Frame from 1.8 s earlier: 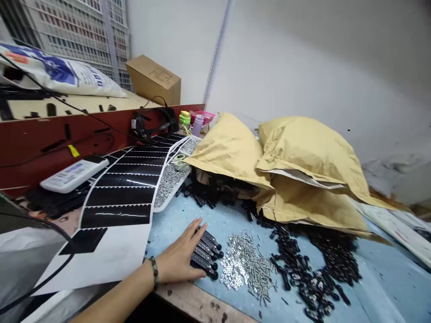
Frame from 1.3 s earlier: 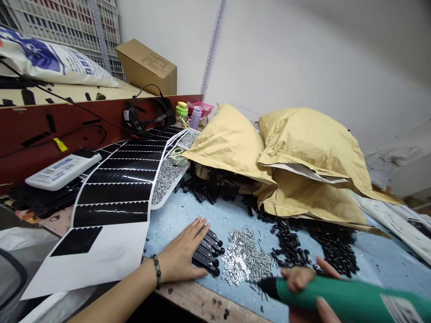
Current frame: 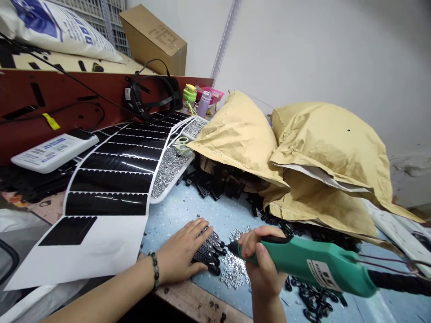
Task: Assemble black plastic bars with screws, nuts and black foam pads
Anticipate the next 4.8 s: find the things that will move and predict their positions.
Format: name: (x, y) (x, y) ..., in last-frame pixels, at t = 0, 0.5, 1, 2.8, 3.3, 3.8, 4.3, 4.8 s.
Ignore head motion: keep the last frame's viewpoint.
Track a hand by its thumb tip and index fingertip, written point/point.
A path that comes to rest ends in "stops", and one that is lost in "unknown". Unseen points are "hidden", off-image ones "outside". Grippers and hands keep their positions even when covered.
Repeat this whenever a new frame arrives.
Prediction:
green electric screwdriver: (306, 260) (279, 242) (278, 253) (269, 278) hidden hidden hidden hidden
backing sheet of black foam pads: (111, 184) (111, 184) (111, 184) (111, 184) (111, 184) (120, 189) (116, 194) (130, 191)
strip of black foam pads: (69, 231) (69, 231) (69, 231) (69, 231) (69, 231) (69, 231) (71, 229) (97, 209)
left hand: (205, 269)/(214, 229) (204, 268)/(214, 230) (206, 269)/(215, 231) (209, 271)/(214, 232) (213, 286)/(215, 230) (36, 258)/(43, 243) (35, 252)/(63, 242) outside
right hand: (257, 241)/(258, 235) (241, 231)/(244, 228) (238, 240)/(240, 235) (223, 262)/(226, 251) unknown

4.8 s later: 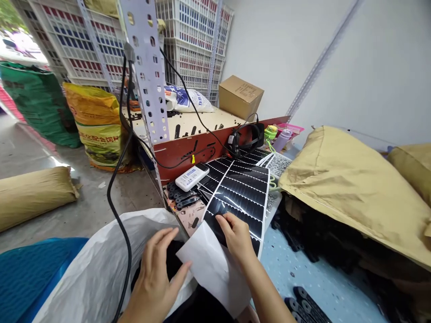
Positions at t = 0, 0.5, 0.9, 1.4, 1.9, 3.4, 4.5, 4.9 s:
strip of black foam pads: (215, 224) (221, 237) (229, 274) outside hidden outside outside outside
left hand: (187, 255)/(180, 227) (208, 250)/(224, 265) (245, 283)/(245, 264) outside outside outside outside outside
right hand: (217, 215)/(221, 231) (222, 233)/(224, 239) (262, 313)/(264, 279) outside outside outside outside outside

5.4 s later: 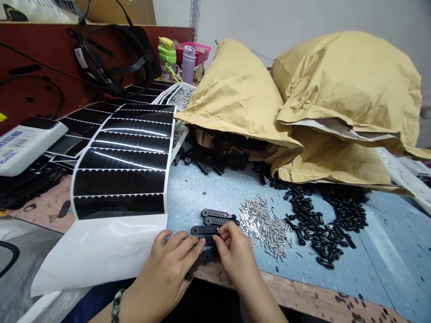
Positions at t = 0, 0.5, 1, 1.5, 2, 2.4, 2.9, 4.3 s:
strip of black foam pads: (193, 267) (168, 239) (186, 260) (188, 247) (191, 234) hidden hidden hidden
left hand: (191, 258)/(208, 243) (178, 239)/(192, 216) (184, 252)/(201, 235) (193, 247)/(206, 232) (189, 230)/(208, 211) (202, 240)/(214, 223) (205, 241)/(216, 223) (195, 232)/(212, 216)
right hand: (218, 235)/(218, 235) (221, 234)/(219, 242) (217, 223)/(219, 236) (215, 225)/(217, 235) (217, 234)/(213, 238) (228, 215)/(229, 228) (227, 215)/(227, 228) (227, 209)/(226, 219)

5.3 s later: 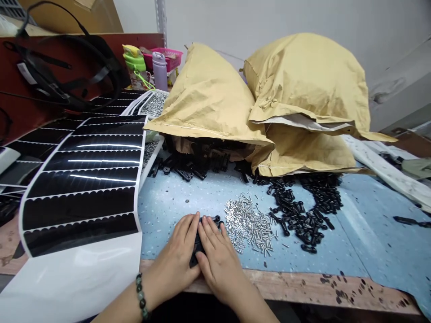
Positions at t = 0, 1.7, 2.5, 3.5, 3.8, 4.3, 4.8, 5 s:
backing sheet of black foam pads: (82, 202) (82, 202) (82, 202) (82, 202) (82, 202) (82, 202) (79, 210) (63, 217)
bunch of black plastic bars: (201, 240) (199, 238) (189, 243) (189, 243) (189, 243) (189, 243) (188, 245) (187, 240)
right hand: (199, 256)/(197, 226) (209, 217)/(207, 216) (226, 251)/(225, 257) (201, 253)/(205, 262) (201, 252)/(204, 260) (204, 277)/(195, 261) (160, 269)/(143, 255) (61, 289)/(12, 283)

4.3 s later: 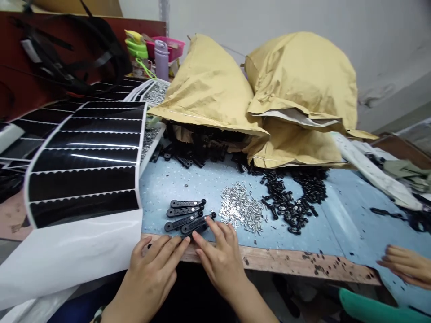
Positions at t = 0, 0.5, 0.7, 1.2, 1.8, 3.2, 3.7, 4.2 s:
backing sheet of black foam pads: (84, 181) (87, 184) (74, 186) (67, 188) (94, 177) (85, 178) stops
strip of black foam pads: hidden hidden (45, 222) (47, 225) (75, 199) (183, 260) (183, 260) hidden
left hand: (177, 257)/(191, 241) (54, 238)/outside (25, 250)/(3, 234) (11, 255)/(38, 224) (14, 254)/outside (163, 259)/(189, 234) (168, 257)/(192, 232) (171, 242)/(188, 223)
right hand: (201, 247)/(194, 233) (164, 233)/(150, 219) (80, 241)/(40, 230) (16, 242)/outside (34, 192)/(60, 205) (203, 216)/(207, 226) (201, 217)/(206, 227) (189, 231)/(187, 223)

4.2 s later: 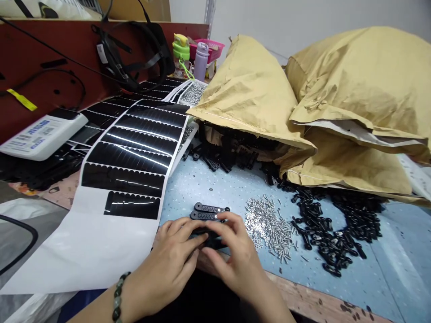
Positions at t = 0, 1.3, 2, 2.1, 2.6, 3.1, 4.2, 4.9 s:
strip of black foam pads: hidden (186, 264) (189, 256) (189, 255) (188, 252) (186, 250) (191, 238) (196, 238)
left hand: (193, 248)/(213, 232) (176, 255)/(198, 232) (179, 251)/(200, 230) (179, 247)/(201, 227) (179, 233)/(194, 209) (185, 241)/(201, 218) (184, 232)/(203, 210) (189, 231)/(207, 209)
right hand: (213, 241)/(212, 231) (210, 223)/(212, 234) (208, 224)/(218, 230) (207, 227)/(211, 221) (214, 214)/(209, 215) (210, 212)/(207, 214) (216, 203)/(213, 206) (216, 206)/(215, 208)

